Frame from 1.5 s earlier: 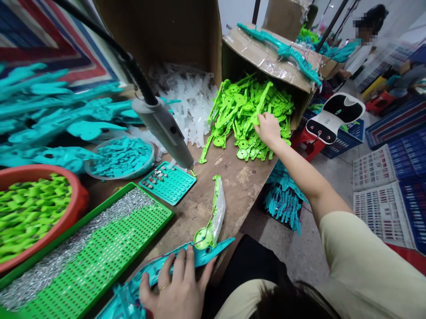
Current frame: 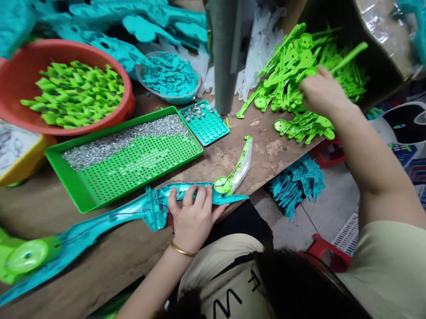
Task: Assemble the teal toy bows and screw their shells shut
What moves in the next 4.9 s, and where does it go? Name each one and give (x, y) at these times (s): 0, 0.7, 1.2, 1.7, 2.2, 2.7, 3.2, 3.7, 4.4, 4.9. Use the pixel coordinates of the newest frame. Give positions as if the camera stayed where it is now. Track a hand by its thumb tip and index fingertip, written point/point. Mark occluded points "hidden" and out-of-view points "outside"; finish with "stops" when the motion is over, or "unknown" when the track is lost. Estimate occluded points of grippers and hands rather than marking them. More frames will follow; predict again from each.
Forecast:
teal toy bow shell with wiring: (154, 207) (154, 208) (154, 208) (155, 206) (157, 203) (156, 204) (153, 200) (152, 196) (153, 194) (158, 188)
green bow limb half with clear insert: (241, 167) (241, 167) (241, 167) (241, 166) (242, 170) (245, 164) (249, 160) (251, 156) (258, 164) (269, 161)
green bow limb cover: (329, 70) (244, 165) (239, 166) (237, 165) (239, 167) (240, 164) (246, 156) (250, 153) (258, 162) (265, 161)
left hand: (224, 203)/(213, 186) (227, 203)/(215, 186) (227, 203)/(215, 185) (222, 206)/(227, 186) (218, 206)/(224, 187) (220, 208)/(225, 191) (242, 173)/(237, 173) (239, 176)/(234, 173) (233, 182)/(230, 181) (232, 184)/(226, 178)
right hand: (298, 93)/(299, 95) (231, 196)/(220, 171) (229, 201)/(216, 179) (229, 181)/(221, 160) (246, 140)/(249, 137) (249, 135)/(252, 135) (251, 134)/(254, 131) (237, 168)/(239, 163) (233, 186)/(235, 173) (233, 186)/(233, 177)

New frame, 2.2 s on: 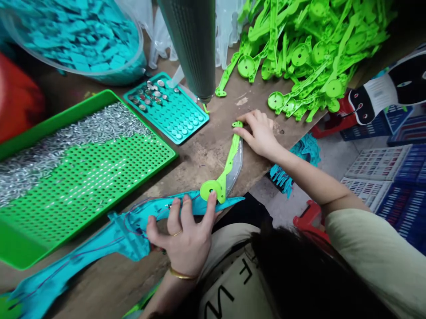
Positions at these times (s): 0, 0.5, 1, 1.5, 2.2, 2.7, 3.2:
teal toy bow shell with wiring: (128, 234) (128, 234) (118, 235) (112, 235) (107, 239) (103, 243) (113, 245)
green bow limb half with clear insert: (234, 166) (236, 164) (241, 159) (242, 154) (253, 165) (267, 161) (250, 153)
green bow limb cover: (229, 163) (231, 162) (236, 152) (241, 149) (252, 159) (261, 157) (233, 148)
left hand: (212, 211)/(214, 193) (214, 213)/(216, 196) (234, 174)/(228, 172) (231, 179)/(224, 174) (225, 189)/(220, 187) (222, 194)/(215, 186) (223, 193)/(214, 185)
right hand: (233, 127)/(237, 121) (236, 124)/(240, 120) (240, 123)/(243, 115) (226, 175)/(228, 163) (225, 196)/(224, 177) (224, 199)/(223, 184) unknown

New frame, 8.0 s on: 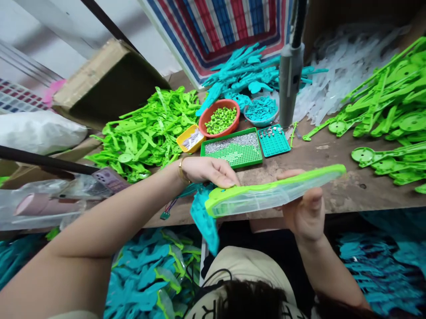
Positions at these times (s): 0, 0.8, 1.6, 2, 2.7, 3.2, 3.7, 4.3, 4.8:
teal toy bow shell with wiring: (202, 208) (226, 186) (230, 190) (233, 193) (236, 190) (237, 191) (231, 190) (227, 188) (224, 185)
green bow limb half with clear insert: (274, 196) (301, 179) (301, 177) (297, 176) (288, 178) (286, 177) (288, 183) (294, 170) (291, 169)
green bow limb cover: (273, 184) (294, 176) (294, 178) (293, 179) (286, 179) (285, 178) (285, 184) (289, 173) (286, 172)
left hand: (235, 187)/(238, 199) (280, 185)/(274, 189) (266, 194)/(271, 189) (268, 193)/(272, 191) (266, 188)/(273, 191) (264, 188)/(272, 191) (268, 200)/(275, 181) (276, 205)/(272, 179) (272, 196)/(270, 184)
right hand: (319, 187)/(283, 177) (275, 198)/(279, 205) (270, 199)/(277, 182) (273, 201)/(278, 186) (278, 199)/(283, 180) (279, 199)/(285, 179) (277, 215)/(273, 184) (267, 203)/(273, 179) (268, 192)/(264, 176)

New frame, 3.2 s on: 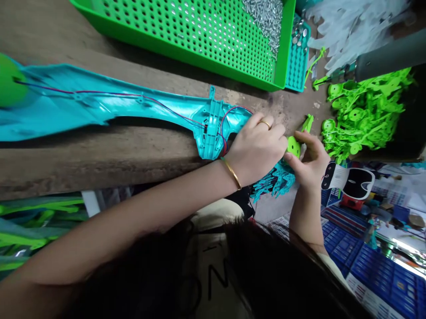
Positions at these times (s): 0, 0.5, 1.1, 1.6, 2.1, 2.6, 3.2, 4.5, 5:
teal toy bow shell with wiring: (210, 127) (198, 123) (192, 116) (195, 108) (195, 113) (197, 113) (196, 98) (199, 102) (197, 103)
green bow limb half with clear insert: (304, 135) (298, 140) (300, 127) (305, 125) (308, 129) (303, 129) (302, 130) (303, 134) (305, 134)
green bow limb cover: (301, 136) (293, 140) (293, 128) (298, 126) (300, 131) (295, 130) (295, 131) (295, 133) (298, 134)
left hand: (283, 142)/(277, 145) (268, 154)/(279, 132) (268, 159)/(274, 127) (271, 150)/(266, 132) (269, 156)/(272, 131) (271, 155)/(274, 129) (261, 148)/(272, 129) (265, 141)/(259, 132) (267, 141)/(261, 131)
right hand: (280, 155)/(293, 134) (267, 169)/(274, 135) (259, 156)/(264, 125) (267, 144)/(269, 119) (288, 129)/(278, 117) (262, 152)/(267, 124) (260, 153)/(266, 128) (263, 151)/(264, 129) (263, 154)/(266, 129)

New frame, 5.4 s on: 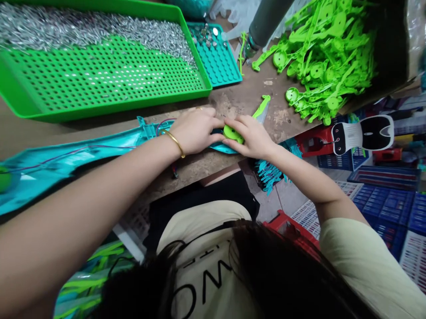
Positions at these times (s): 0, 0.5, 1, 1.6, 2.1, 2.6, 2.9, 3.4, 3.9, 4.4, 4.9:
teal toy bow shell with wiring: (147, 132) (147, 134) (149, 135) (149, 134) (151, 145) (153, 143) (154, 138) (163, 135) (164, 140) (157, 142) (156, 139)
green bow limb half with clear insert: (260, 116) (258, 118) (258, 119) (258, 121) (258, 117) (256, 120) stops
green bow limb cover: (252, 119) (251, 121) (251, 121) (252, 123) (253, 120) (251, 119) (249, 121) (249, 121) (248, 117) (247, 121) (307, 68)
left hand: (228, 137)/(223, 130) (228, 137)/(219, 134) (229, 138)/(223, 131) (226, 139)/(222, 130) (230, 146)/(236, 124) (242, 149)/(237, 129) (240, 143)/(235, 129) (241, 139)/(235, 128) (239, 140)/(235, 126) (238, 144)/(227, 118) (241, 141)/(230, 112)
right hand: (224, 143)/(222, 122) (226, 137)/(222, 120) (234, 131)/(227, 117) (226, 152)/(225, 121) (241, 157)/(232, 120) (243, 135)/(234, 116) (240, 140)/(237, 111) (240, 138)/(235, 119) (241, 128)/(236, 126) (240, 129)/(240, 117) (285, 89)/(270, 79)

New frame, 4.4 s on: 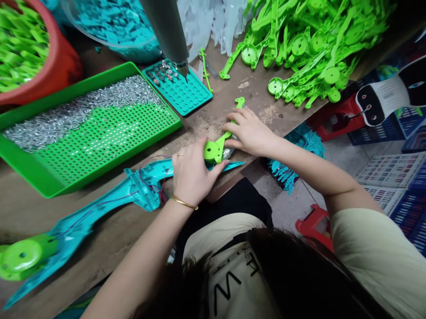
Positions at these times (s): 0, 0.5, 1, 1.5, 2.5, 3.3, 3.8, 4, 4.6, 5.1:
teal toy bow shell with wiring: (142, 188) (138, 187) (139, 186) (139, 186) (137, 185) (136, 186) stops
green bow limb cover: (228, 134) (272, 53) (249, 83) stops
left hand: (225, 161)/(207, 139) (226, 158)/(206, 132) (224, 164)/(221, 154) (224, 164)/(219, 154) (210, 159)/(210, 157) (210, 158)/(210, 161) (208, 158)/(209, 160) (210, 161)/(212, 162) (215, 168)/(218, 156) (215, 166)/(216, 155)
right hand: (224, 144)/(223, 131) (253, 90)/(240, 81) (228, 141)/(223, 141) (223, 158)/(222, 152) (220, 161)/(220, 150) (218, 167)/(219, 152) (215, 163)/(216, 150) (213, 163)/(218, 151) (218, 160)/(216, 151) (219, 162)/(217, 150)

